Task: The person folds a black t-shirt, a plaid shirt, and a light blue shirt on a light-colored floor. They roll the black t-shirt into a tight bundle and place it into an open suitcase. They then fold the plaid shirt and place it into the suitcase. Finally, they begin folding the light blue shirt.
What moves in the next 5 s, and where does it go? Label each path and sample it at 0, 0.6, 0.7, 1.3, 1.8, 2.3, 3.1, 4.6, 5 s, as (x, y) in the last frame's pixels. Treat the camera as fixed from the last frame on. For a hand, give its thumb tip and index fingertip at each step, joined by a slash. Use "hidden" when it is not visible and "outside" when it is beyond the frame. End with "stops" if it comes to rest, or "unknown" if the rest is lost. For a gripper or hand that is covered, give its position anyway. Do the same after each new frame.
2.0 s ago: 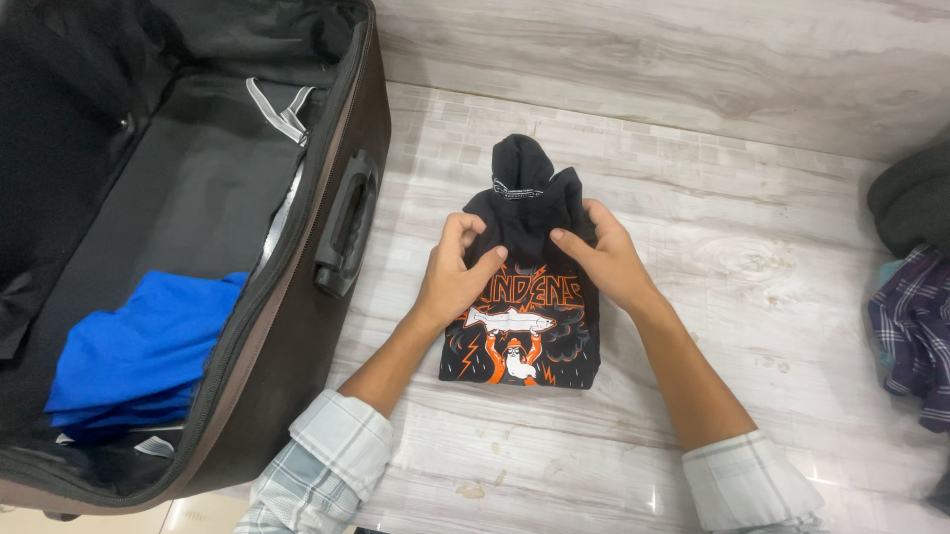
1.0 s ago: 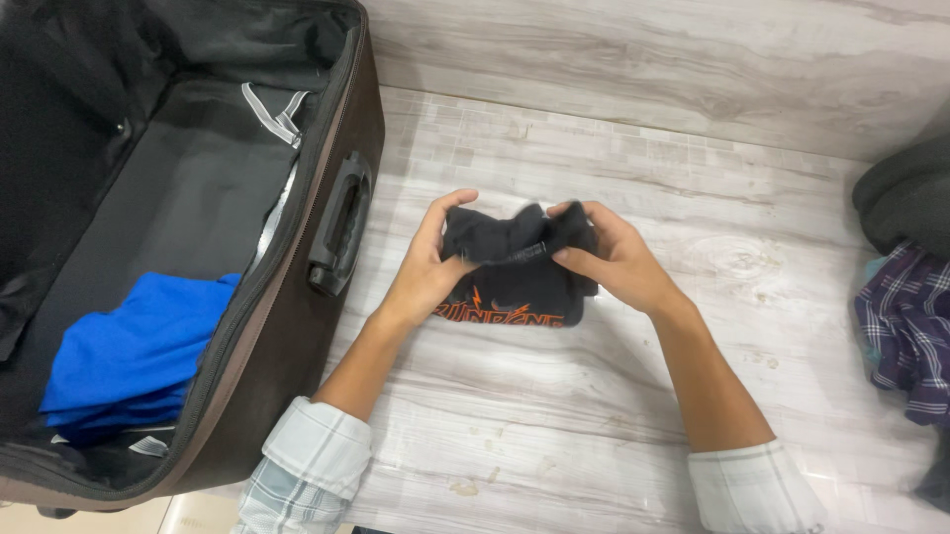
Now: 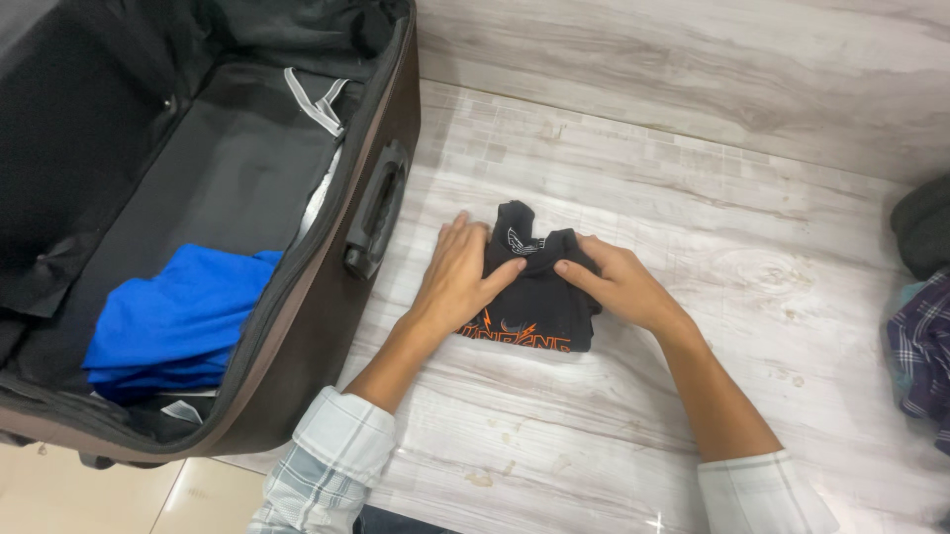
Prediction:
black t-shirt with orange print: (531, 291) (517, 323) (494, 338) (21, 172) (211, 318) (214, 321) (210, 313) stops
purple plaid pants: (923, 353) (923, 353) (923, 353) (923, 353) (923, 353) (923, 353) (923, 353) outside outside
left hand: (522, 264)/(489, 235) (465, 310)/(423, 212) (440, 336)/(415, 227) outside (160, 348)/(144, 315) (188, 350)/(156, 289) (488, 205)/(444, 195) outside (908, 378)/(885, 385)
right hand: (563, 265)/(563, 242) (553, 238)/(540, 228) (525, 232)/(510, 216) (144, 71)/(134, 43) (257, 250)/(246, 240) (222, 237)/(212, 229) (521, 230)/(504, 212) outside outside

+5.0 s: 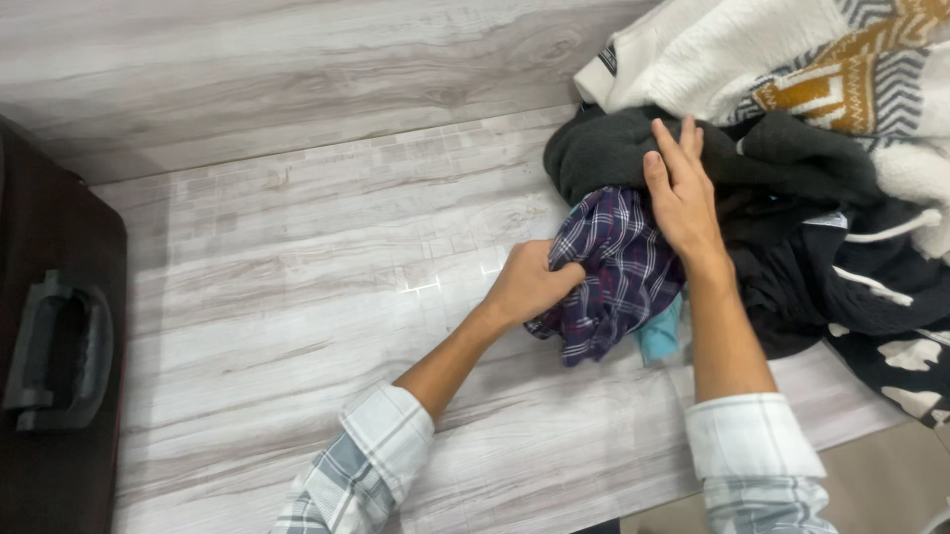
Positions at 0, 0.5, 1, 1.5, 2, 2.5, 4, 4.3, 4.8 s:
purple plaid pants: (612, 274) (230, 275) (224, 277) (221, 262) (349, 243) (348, 244) (274, 276) (108, 277) (296, 299)
light blue shirt: (661, 332) (661, 332) (661, 332) (431, 343) hidden hidden hidden hidden hidden
dark gray sweater: (668, 153) (668, 153) (668, 153) (668, 153) (668, 153) (668, 153) (668, 153) (638, 179) (615, 196)
left hand: (575, 270)/(570, 282) outside (48, 223)/(43, 205) (202, 266)/(189, 253) (192, 261)/(196, 255) (181, 262)/(182, 254) (188, 237)/(217, 228) outside (200, 297)/(211, 205)
right hand: (653, 153)/(662, 121) (630, 176)/(642, 157) (517, 189)/(532, 145) (448, 318)/(414, 277) (707, 78)/(737, 42) (690, 80)/(701, 50) (433, 236)/(435, 191) (584, 189)/(596, 181) (371, 319)/(341, 242)

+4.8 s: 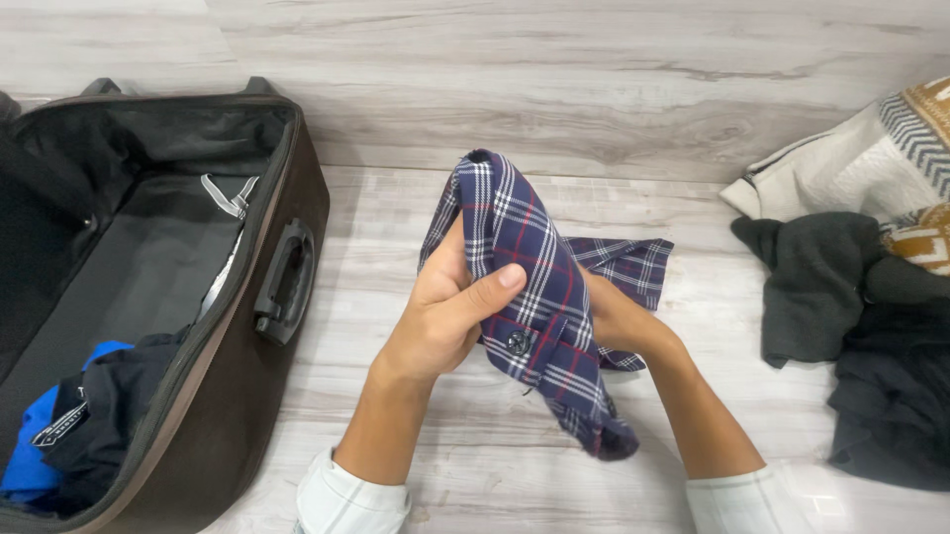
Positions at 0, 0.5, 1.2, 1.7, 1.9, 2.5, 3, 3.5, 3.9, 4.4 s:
purple plaid pants: (542, 289) (607, 223) (559, 246) (587, 250) (640, 234) (673, 276) (555, 254) (509, 255) (494, 285) (503, 297)
left hand: (514, 267)/(522, 205) (452, 206)/(453, 165) (537, 230)/(447, 129) (525, 212)/(510, 187) (574, 247)/(551, 226) (579, 289)/(551, 301) (522, 251)/(517, 221) (458, 243)/(427, 207) (440, 251)/(406, 268) (477, 252)/(464, 248)
right hand: (543, 327)/(535, 256) (787, 200)/(795, 182) (536, 328)/(570, 225) (712, 217)/(730, 191) (852, 206)/(884, 193) (724, 135)/(769, 59) (635, 261)/(645, 246) (663, 276)/(680, 255) (669, 271)/(667, 274) (651, 326)/(651, 324)

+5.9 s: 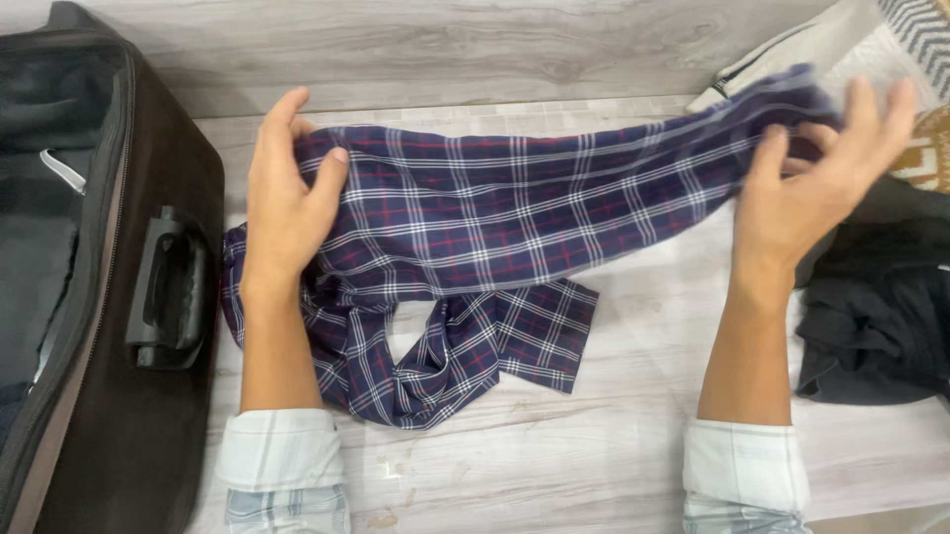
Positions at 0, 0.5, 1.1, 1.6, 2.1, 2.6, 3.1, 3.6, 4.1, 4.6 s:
purple plaid pants: (460, 237) (462, 245) (463, 240) (445, 247) (454, 235) (423, 239) (416, 230) (446, 214) (410, 202) (402, 209)
left hand: (334, 161)/(302, 110) (406, 218)/(389, 175) (453, 227)/(424, 186) (403, 208)/(366, 159) (437, 245)/(417, 194) (364, 214)/(312, 191) (371, 214)/(340, 190) (420, 207)/(397, 172) (357, 187)/(327, 167) (345, 264)/(379, 240)
right hand: (776, 148)/(843, 105) (601, 238)/(611, 199) (599, 209)/(602, 192) (594, 201)/(624, 162) (630, 204)/(664, 173) (523, 237)/(541, 190) (586, 209)/(632, 178) (558, 208)/(598, 167) (590, 200)/(622, 160) (573, 269)/(580, 260)

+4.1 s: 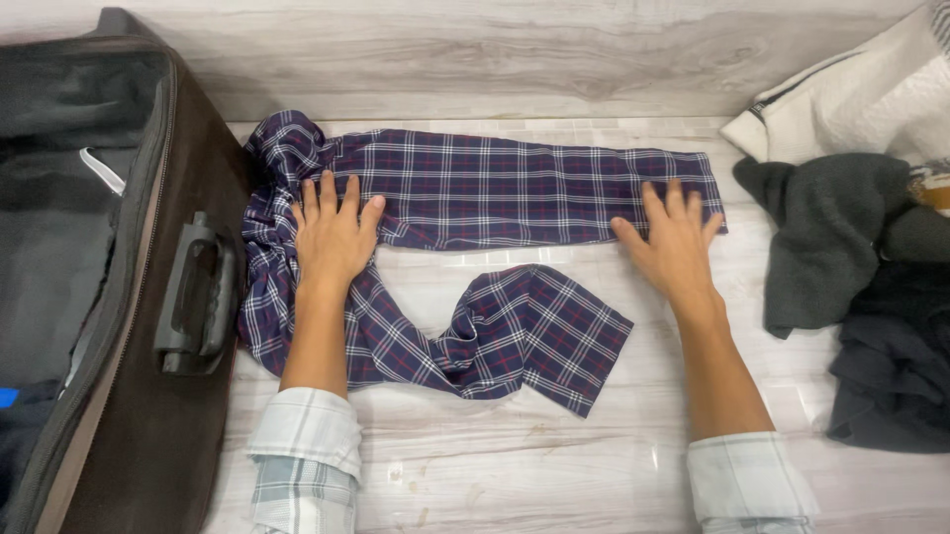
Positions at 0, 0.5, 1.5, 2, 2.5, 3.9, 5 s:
purple plaid pants: (430, 215) (422, 223) (459, 210) (475, 213) (499, 239) (498, 248) (499, 253)
left hand: (379, 199)/(351, 178) (363, 274)/(398, 251) (336, 158)/(338, 167) (345, 165)/(346, 171) (351, 172)/(354, 180) (439, 269)/(420, 225) (416, 265)/(372, 215)
right hand: (611, 220)/(644, 182) (592, 290)/(598, 281) (759, 207)/(765, 193) (643, 323)/(649, 306) (775, 254)/(757, 247) (651, 233)/(678, 210) (522, 262)/(541, 209)

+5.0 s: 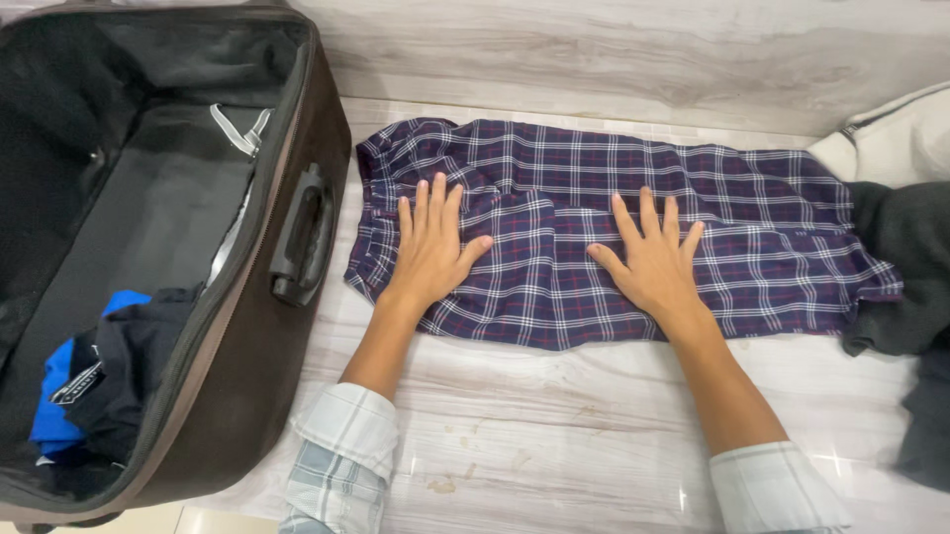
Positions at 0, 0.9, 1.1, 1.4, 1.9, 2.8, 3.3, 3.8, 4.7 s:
purple plaid pants: (572, 237) (565, 240) (560, 246) (570, 245) (568, 252) (584, 253) (575, 252) (583, 222) (578, 215)
left hand: (491, 238)/(455, 187) (456, 229)/(431, 183) (452, 222)/(436, 173) (493, 248)/(467, 198) (468, 237)/(442, 185) (474, 213)/(448, 166) (542, 296)/(513, 287) (544, 232)/(535, 229) (495, 212)/(502, 191)
right hand: (593, 249)/(618, 200) (556, 308)/(556, 247) (540, 319)/(543, 255) (530, 344)/(532, 271) (604, 281)/(615, 228) (820, 242)/(859, 228) (810, 250)/(824, 259) (815, 238)/(811, 254) (734, 345)/(741, 315)

